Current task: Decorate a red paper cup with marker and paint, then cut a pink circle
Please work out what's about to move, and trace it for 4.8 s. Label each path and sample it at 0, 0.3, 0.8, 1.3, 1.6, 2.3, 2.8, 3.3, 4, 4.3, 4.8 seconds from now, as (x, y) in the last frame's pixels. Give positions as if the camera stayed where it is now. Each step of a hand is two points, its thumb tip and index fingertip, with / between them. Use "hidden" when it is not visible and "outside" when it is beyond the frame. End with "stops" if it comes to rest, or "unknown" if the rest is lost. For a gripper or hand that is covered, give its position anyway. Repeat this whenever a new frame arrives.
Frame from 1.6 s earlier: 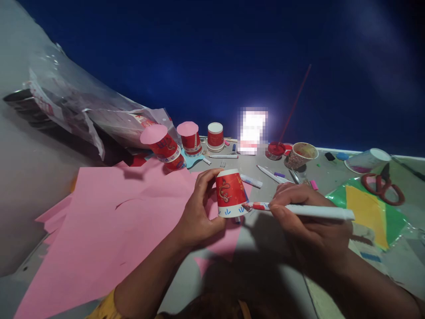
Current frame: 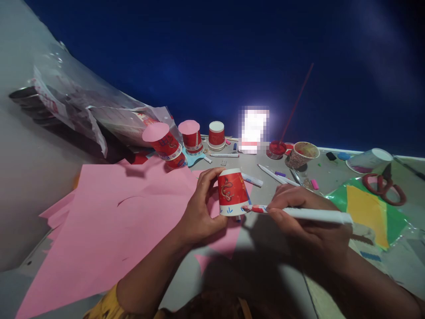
red paper cup with dragon print and blue-marked rim: (233, 192) (234, 193) (233, 193) (232, 196) (232, 197) (232, 197) (231, 199) (231, 199) (228, 196) (229, 200) (230, 201)
white marker with red-stained tip: (298, 214) (295, 212) (302, 214) (290, 223) (289, 221) (296, 220) (287, 228) (304, 217) (287, 232) (273, 234) (270, 232)
left hand: (229, 215)/(226, 172) (231, 216)/(228, 173) (230, 215)/(229, 172) (233, 217)/(232, 175) (235, 218)/(232, 175) (237, 219)/(232, 174) (239, 222)/(235, 176) (238, 221)/(234, 176) (236, 213)/(230, 173) (232, 212)/(230, 175) (234, 215)/(231, 177)
right hand: (267, 209)/(271, 218) (266, 208)/(269, 217) (270, 209)/(272, 218) (260, 216)/(263, 226) (260, 216)/(264, 225) (266, 217)/(268, 225) (260, 223)/(260, 232) (270, 215)/(267, 211) (262, 225)/(256, 234) (253, 231)/(249, 240) (249, 228)/(247, 237)

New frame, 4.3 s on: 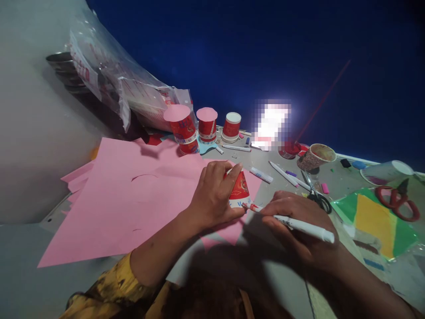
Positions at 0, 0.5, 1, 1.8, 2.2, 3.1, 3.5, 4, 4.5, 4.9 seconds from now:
red paper cup with dragon print and blue-marked rim: (240, 189) (240, 190) (241, 191) (242, 193) (242, 193) (253, 187) (241, 180) (241, 181) (242, 184) (242, 185)
white marker with red-stained tip: (289, 222) (285, 220) (291, 217) (284, 219) (280, 218) (275, 180) (314, 186) (306, 217) (298, 214) (299, 215)
left hand: (240, 202)/(245, 165) (242, 204)/(246, 167) (248, 206)/(245, 170) (248, 210)/(247, 172) (251, 210)/(247, 173) (251, 216)/(244, 159) (243, 199)/(240, 160) (244, 201)/(243, 163) (242, 203)/(245, 165) (241, 204)/(246, 165)
right hand: (267, 217)/(263, 225) (264, 215)/(261, 222) (270, 211)/(266, 220) (263, 214)/(261, 223) (263, 213)/(260, 222) (263, 214)/(262, 168) (285, 188)/(283, 173) (281, 211)/(274, 215) (275, 206)/(270, 214) (275, 206)/(271, 215)

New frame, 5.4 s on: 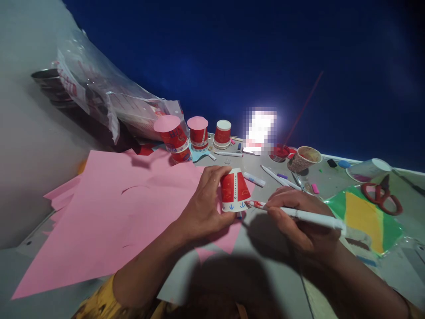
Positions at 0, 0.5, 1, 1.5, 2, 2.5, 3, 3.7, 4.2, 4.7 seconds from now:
red paper cup with dragon print and blue-marked rim: (235, 190) (235, 191) (234, 192) (234, 196) (234, 197) (235, 199) (235, 198) (243, 193) (233, 183) (234, 186)
white marker with red-stained tip: (294, 214) (291, 213) (290, 219) (285, 224) (286, 222) (279, 224) (291, 202) (265, 185) (307, 222) (297, 218)
left hand: (239, 211)/(236, 171) (238, 212)/(237, 171) (236, 211)/(238, 170) (239, 214)/(239, 173) (243, 216)/(240, 176) (245, 216)/(242, 179) (243, 218)/(241, 177) (245, 224)/(238, 170) (236, 204)/(228, 164) (240, 207)/(230, 166)
right hand: (273, 207)/(271, 216) (272, 207)/(267, 216) (267, 212)/(264, 219) (262, 218)/(259, 226) (264, 215)/(261, 225) (258, 218)/(257, 228) (266, 199)/(260, 189) (257, 226)/(251, 173) (283, 221)/(264, 206) (274, 209)/(268, 214)

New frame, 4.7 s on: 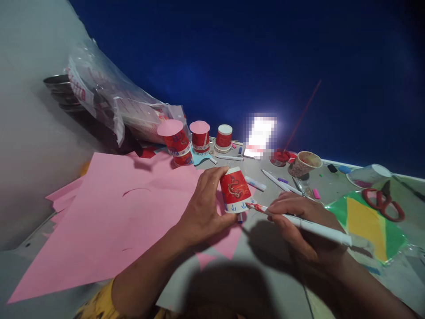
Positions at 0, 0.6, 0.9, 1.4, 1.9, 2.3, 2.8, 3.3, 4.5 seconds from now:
red paper cup with dragon print and blue-marked rim: (236, 190) (237, 191) (238, 193) (236, 193) (235, 197) (235, 197) (235, 200) (236, 199) (228, 178)
white marker with red-stained tip: (299, 222) (302, 223) (295, 224) (298, 223) (287, 228) (286, 227) (283, 232) (289, 230) (262, 189)
left hand: (241, 211)/(232, 170) (242, 212)/(234, 171) (239, 213)/(237, 174) (238, 212)/(238, 174) (239, 213)/(238, 174) (240, 214)/(239, 175) (234, 215)/(238, 176) (238, 213)/(239, 175) (230, 196)/(220, 161)
right hand: (276, 213)/(270, 218) (277, 214)/(272, 223) (272, 217)/(265, 224) (274, 215)/(267, 225) (264, 221)/(258, 226) (263, 221)/(259, 229) (262, 224)/(256, 233) (266, 221)/(261, 226) (257, 193)/(250, 180)

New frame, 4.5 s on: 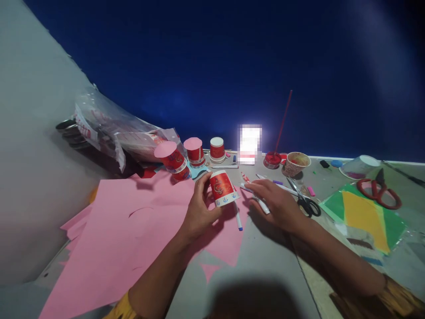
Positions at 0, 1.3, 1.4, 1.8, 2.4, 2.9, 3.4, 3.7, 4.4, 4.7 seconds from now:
red paper cup with dragon print and blue-marked rim: (223, 188) (236, 208) (236, 208) (233, 200) (236, 201) (236, 201) (226, 192) (224, 188) (212, 223) (222, 186)
white marker with red-stained tip: (256, 194) hidden hidden (252, 204) stops
long red paintbrush: (283, 124) (283, 124) (283, 124) (283, 124) (297, 126) (292, 131) (333, 127) (329, 157) (306, 214) (305, 209)
left hand: (226, 205)/(214, 173) (240, 229)/(236, 185) (240, 229)/(237, 188) (234, 213)/(226, 181) (234, 214)/(228, 183) (236, 215)/(231, 184) (229, 205)/(218, 176) (228, 205)/(214, 174) (214, 246)/(207, 198) (225, 210)/(209, 164)
right hand: (252, 199)/(244, 187) (247, 223)/(237, 189) (246, 228)/(235, 191) (284, 136)/(285, 144) (285, 134)/(282, 141) (281, 141)/(280, 147) (304, 128)/(302, 139) (303, 154)/(298, 158) (290, 194)/(283, 199) (290, 191)/(285, 197)

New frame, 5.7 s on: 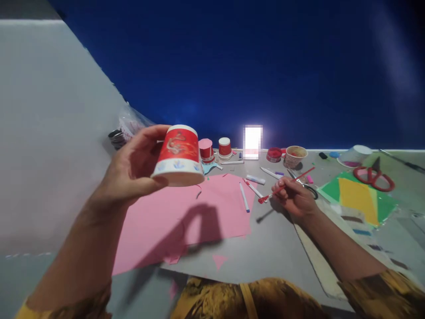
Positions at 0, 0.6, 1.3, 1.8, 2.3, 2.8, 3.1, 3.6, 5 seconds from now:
red paper cup with dragon print and blue-marked rim: (179, 155) (233, 194) (235, 198) (236, 198) (238, 200) stops
left hand: (183, 178)/(181, 138) (235, 209)/(228, 182) (235, 214)/(233, 186) (244, 214)/(234, 186) (246, 215)/(235, 187) (247, 217)/(236, 189) (249, 217)/(236, 189) (250, 217)/(236, 189) (240, 218)/(236, 188)
right hand: (282, 179)/(282, 186) (281, 178)/(281, 183) (273, 187)/(272, 193) (275, 182)/(274, 190) (275, 184)/(275, 191) (274, 187)/(274, 194) (274, 188)/(274, 195) (274, 187)/(276, 193) (277, 186)/(278, 192)

